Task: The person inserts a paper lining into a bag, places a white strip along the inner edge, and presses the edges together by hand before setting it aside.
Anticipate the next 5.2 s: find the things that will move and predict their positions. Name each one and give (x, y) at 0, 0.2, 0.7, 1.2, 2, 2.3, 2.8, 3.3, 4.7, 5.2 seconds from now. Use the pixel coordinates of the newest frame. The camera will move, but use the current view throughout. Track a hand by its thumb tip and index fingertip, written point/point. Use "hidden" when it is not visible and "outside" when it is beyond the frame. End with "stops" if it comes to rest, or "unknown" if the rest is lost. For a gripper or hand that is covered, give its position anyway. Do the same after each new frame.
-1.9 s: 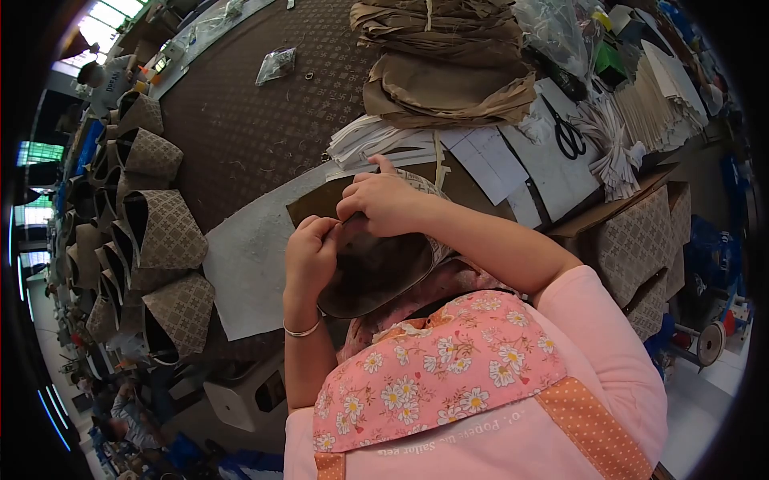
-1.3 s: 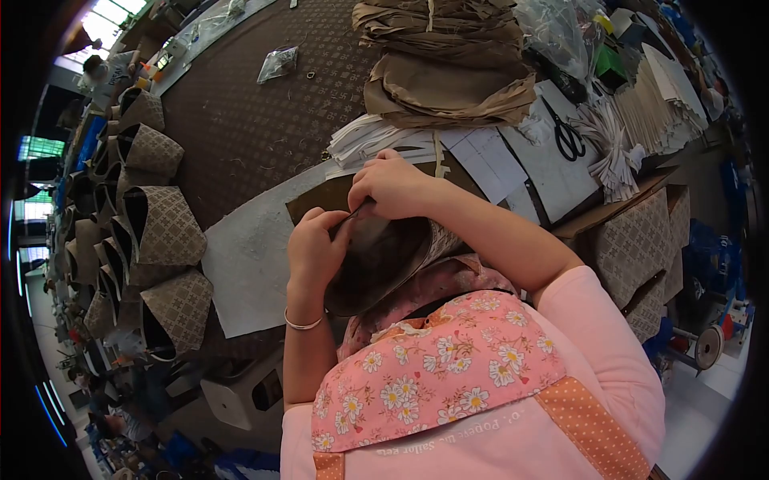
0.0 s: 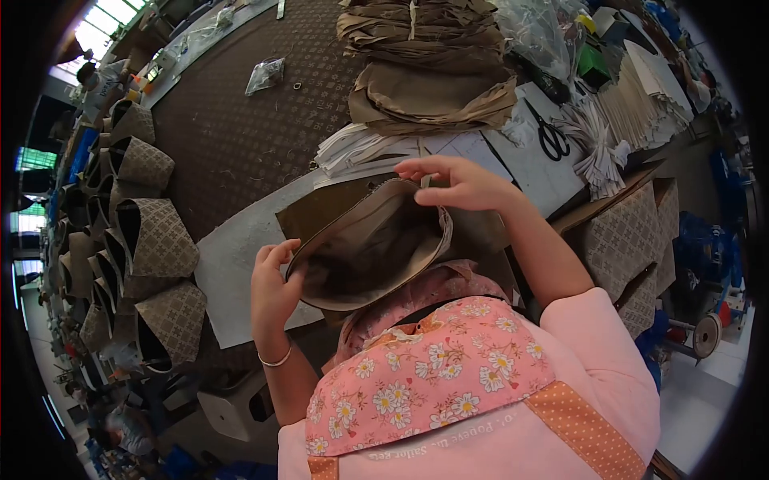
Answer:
beige patterned bag with brown lining: (370, 244) (372, 251) (624, 211) (726, 256) hidden hidden hidden hidden hidden hidden
beige patterned bag shell: (156, 238) (156, 238) (156, 238) (156, 238) (156, 238) (156, 238) (156, 238) (119, 250) (265, 287) (296, 274)
brown bag lining: (430, 95) (430, 95) (430, 95) (430, 95) (430, 95) (430, 95) (424, 92) (429, 98) (421, 168) (424, 168)
left hand: (294, 268)/(297, 245) (285, 273)/(299, 246) (323, 207)/(321, 187) (375, 205)/(373, 185) (380, 274)/(340, 251) (366, 286)/(344, 266) (165, 282)/(152, 275) (138, 263)/(136, 263) (258, 283)/(244, 294) (243, 278)/(235, 269)
right hand: (421, 207)/(404, 176) (435, 253)/(424, 210) (663, 261)/(671, 259) (704, 260)/(713, 257) (666, 155)/(668, 166) (465, 76)/(463, 61) (417, 118)/(417, 112) (416, 137)/(416, 131) (425, 230)/(418, 222) (429, 231)/(424, 223)

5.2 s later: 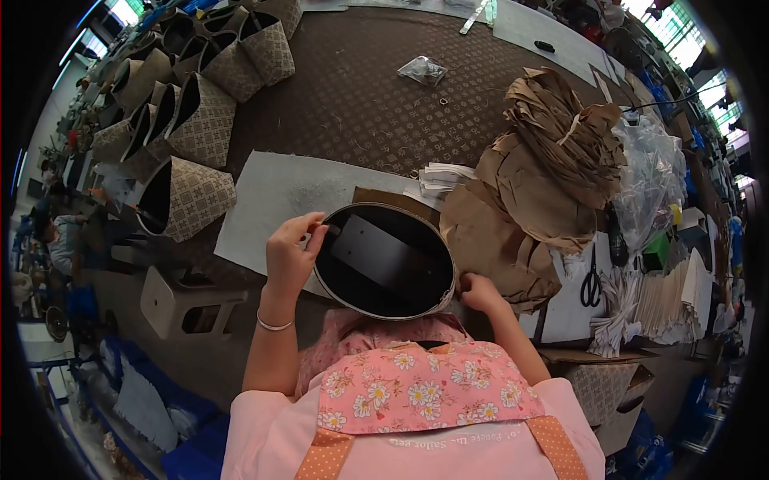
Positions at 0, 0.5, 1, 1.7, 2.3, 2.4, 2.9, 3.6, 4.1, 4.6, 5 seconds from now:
beige patterned bag shell: (384, 260) (376, 256) (376, 256) (376, 256) (385, 247) (394, 241) (417, 241) (427, 241) (423, 243) stops
brown bag lining: (495, 244) (491, 245) (498, 243) (477, 289) (421, 284) (424, 286) (413, 233) (421, 236) (416, 246) stops
left hand: (321, 224)/(319, 211) (284, 226)/(289, 203) (315, 254)/(298, 223) (363, 267)/(373, 238) (334, 256)/(336, 223) (352, 252)/(359, 220) (391, 248)/(375, 240) (388, 238)/(372, 238) (376, 224)/(392, 214) (380, 208)/(379, 201) (386, 189)/(379, 190)
right hand: (464, 293)/(464, 283) (491, 240)/(499, 224) (536, 236)/(545, 239) (515, 304)/(515, 276) (445, 297)/(436, 274) (455, 308)/(448, 284) (415, 230)/(429, 223) (454, 239)/(467, 237) (404, 221)/(403, 209) (402, 209)/(403, 204) (400, 187)/(404, 185)

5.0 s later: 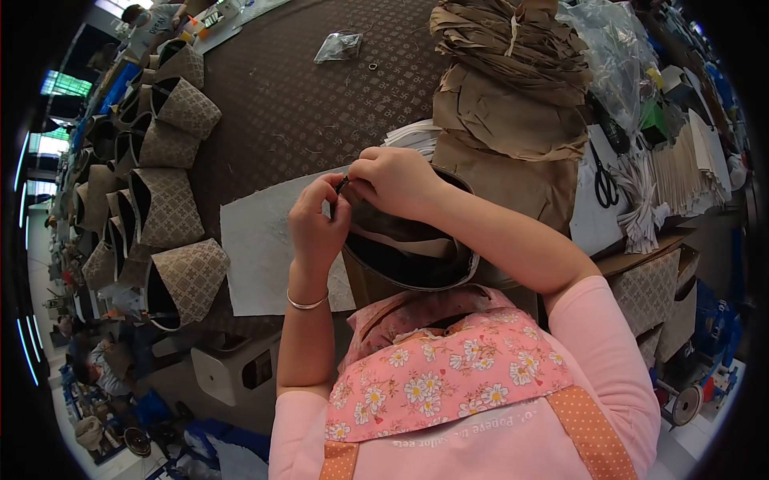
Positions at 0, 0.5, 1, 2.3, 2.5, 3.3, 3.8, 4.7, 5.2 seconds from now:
beige patterned bag shell: (408, 234) (409, 234) (409, 233) (414, 230) (412, 231) (407, 239) (407, 239) (415, 258) (421, 232)
brown bag lining: (406, 230) (406, 230) (402, 222) (409, 223) (407, 224) (403, 237) (402, 237) (416, 286) (414, 249)
left hand: (342, 194)/(335, 200) (338, 195)/(335, 195) (349, 187)/(353, 174) (376, 167)/(374, 164) (376, 169)/(375, 166) (344, 219)/(341, 201) (344, 220)/(342, 199) (245, 220)/(263, 200) (288, 234)/(290, 220)
right hand: (355, 186)/(359, 181) (355, 187)/(359, 180) (380, 177)/(380, 164) (395, 164)/(392, 156) (397, 163)/(394, 157) (354, 206)/(345, 199) (353, 205)/(346, 203) (411, 200)/(399, 178) (452, 263)/(445, 241)

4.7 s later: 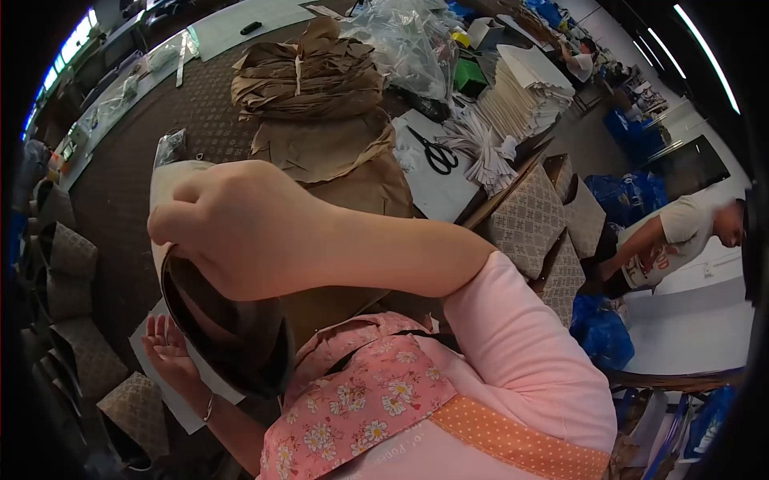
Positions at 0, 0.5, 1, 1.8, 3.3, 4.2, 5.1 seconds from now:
beige patterned bag shell: (222, 294) (265, 282) (260, 281) (262, 280) (270, 291) (272, 292) (272, 285)
brown bag lining: (222, 312) (266, 297) (266, 298) (255, 281) (266, 300) (266, 298) (265, 291)
left hand: (143, 335)/(149, 313) (175, 332)/(173, 321) (241, 306)/(213, 282) (239, 303)/(246, 301) (205, 282)/(201, 288) (207, 283)/(203, 278) (205, 269)/(205, 259)
right hand: (190, 253)/(174, 242) (300, 293)/(287, 278) (271, 298)/(251, 304) (282, 273)/(258, 259) (217, 265)/(213, 263) (211, 266)/(211, 262) (224, 246)/(224, 239)

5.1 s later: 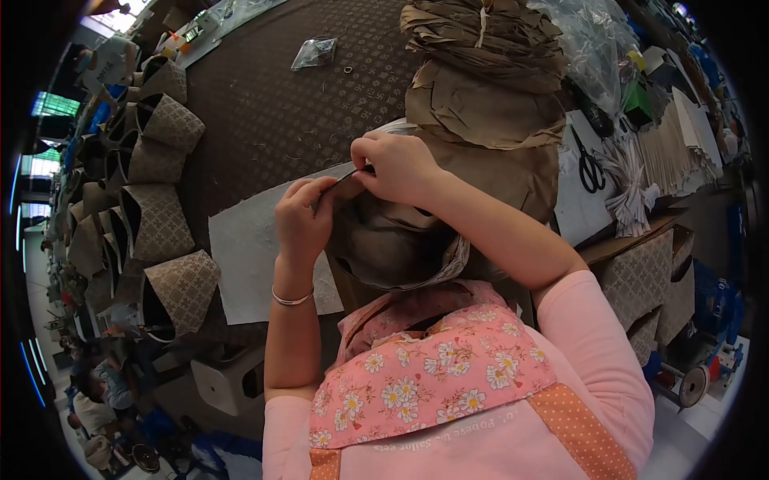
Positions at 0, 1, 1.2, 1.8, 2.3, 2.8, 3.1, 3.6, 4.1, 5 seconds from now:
beige patterned bag shell: (396, 234) (404, 259) (378, 268) (359, 251) (362, 248) (363, 251) (365, 253) (365, 256) (361, 257) (346, 252)
brown bag lining: (387, 236) (410, 259) (379, 250) (367, 245) (371, 242) (376, 243) (378, 244) (379, 249) (376, 249) (356, 244)
left hand: (329, 190)/(333, 180) (352, 242)/(353, 241) (300, 247)/(299, 245) (292, 218)/(297, 202) (300, 210)/(306, 198) (305, 204)/(307, 196) (305, 204)/(306, 196) (307, 206)/(307, 197) (304, 207)/(305, 199) (271, 211)/(295, 195)
right hand: (361, 174)/(363, 166) (363, 262)/(354, 247) (369, 275)/(361, 262) (423, 231)/(433, 218) (426, 209)/(436, 205) (408, 206)/(411, 200) (393, 207)/(396, 203) (361, 203)/(363, 197) (337, 207)/(338, 201) (403, 210)/(392, 188)

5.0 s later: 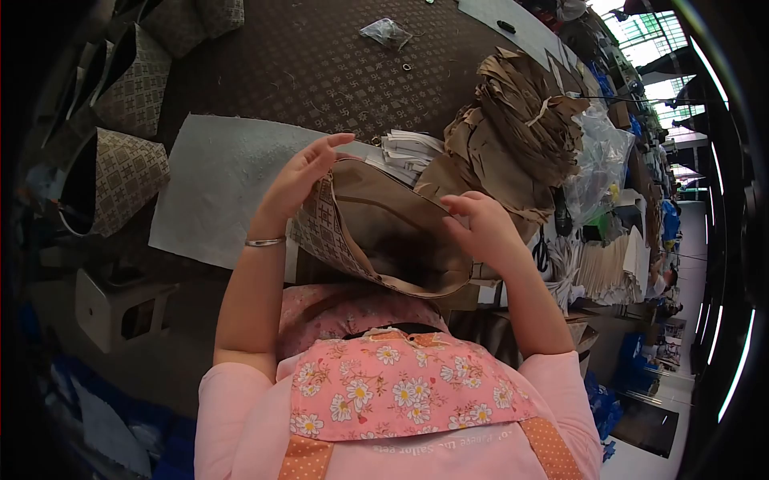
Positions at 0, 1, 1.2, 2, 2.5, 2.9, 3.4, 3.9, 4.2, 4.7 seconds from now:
beige patterned bag shell: (379, 228) (406, 214) (407, 249) (397, 246) (401, 247) (396, 249) (400, 248) (404, 244) stops
brown bag lining: (394, 226) (424, 218) (407, 249) (409, 257) (418, 260) (408, 262) (412, 261) (404, 244) stops
left hand: (330, 146)/(356, 146) (387, 242)/(379, 200) (368, 213)/(376, 180) (434, 225)/(443, 218) (431, 242)/(436, 238) (417, 254)/(421, 250) (430, 235)/(435, 232) (351, 189)/(378, 177) (359, 186)/(389, 172) (356, 188)/(387, 176)
right hand: (449, 217)/(445, 195) (459, 306)/(437, 299) (446, 316)/(435, 310) (464, 277)/(474, 262) (472, 271)/(480, 263) (474, 272)/(482, 267) (478, 268)/(485, 264) (478, 247)/(482, 247) (474, 236)/(479, 233) (472, 232)/(478, 234)

